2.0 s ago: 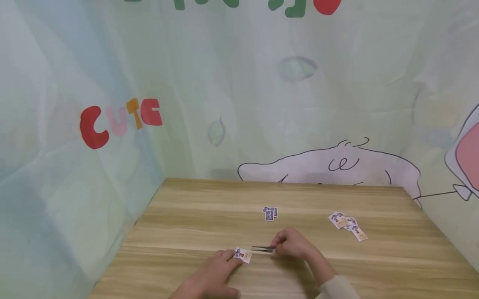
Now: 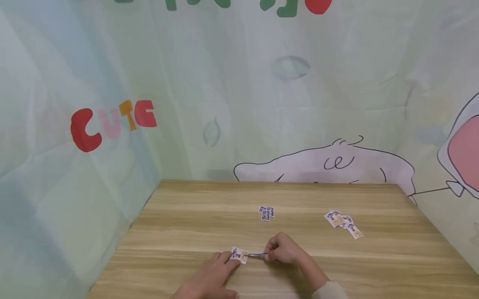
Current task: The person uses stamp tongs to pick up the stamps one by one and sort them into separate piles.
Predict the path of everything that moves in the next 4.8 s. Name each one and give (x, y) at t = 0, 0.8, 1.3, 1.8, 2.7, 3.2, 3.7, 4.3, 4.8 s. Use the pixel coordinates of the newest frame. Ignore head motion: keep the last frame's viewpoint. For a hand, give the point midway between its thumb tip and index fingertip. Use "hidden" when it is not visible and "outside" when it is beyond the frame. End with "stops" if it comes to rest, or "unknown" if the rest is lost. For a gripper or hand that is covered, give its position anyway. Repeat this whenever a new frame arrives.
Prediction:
metal stamp tongs: (259, 256) (266, 257) (276, 256) (288, 255) (301, 252) (308, 252) (315, 250) (326, 248) (335, 243)
cream and purple postage stamp: (239, 255) (247, 252) (257, 252) (268, 250) (281, 247) (288, 245) (295, 242) (307, 237) (316, 231)
left hand: (233, 275) (235, 270) (240, 267) (247, 264) (257, 263) (261, 262) (267, 261) (274, 259) (278, 254)
right hand: (257, 255) (264, 257) (274, 257) (285, 257) (297, 256) (304, 255) (311, 254) (323, 251) (331, 247)

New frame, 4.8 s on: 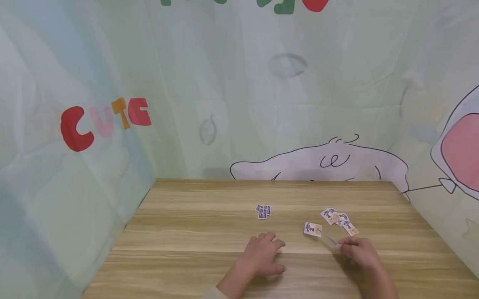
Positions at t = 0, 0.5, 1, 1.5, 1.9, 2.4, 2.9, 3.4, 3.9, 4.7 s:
metal stamp tongs: (332, 241) (336, 237) (342, 235) (346, 234) (346, 235) (348, 236) (350, 239) (353, 244) (352, 247) (342, 254)
cream and purple postage stamp: (313, 229) (318, 224) (326, 221) (330, 222) stops
left hand: (275, 252) (280, 251) (284, 249) (287, 249) (287, 250) (288, 251) (279, 252) (274, 252) (264, 253) (244, 252)
right hand: (328, 245) (333, 241) (339, 238) (343, 238) (342, 239) (343, 241) (346, 246) (348, 251) (348, 257) (338, 262)

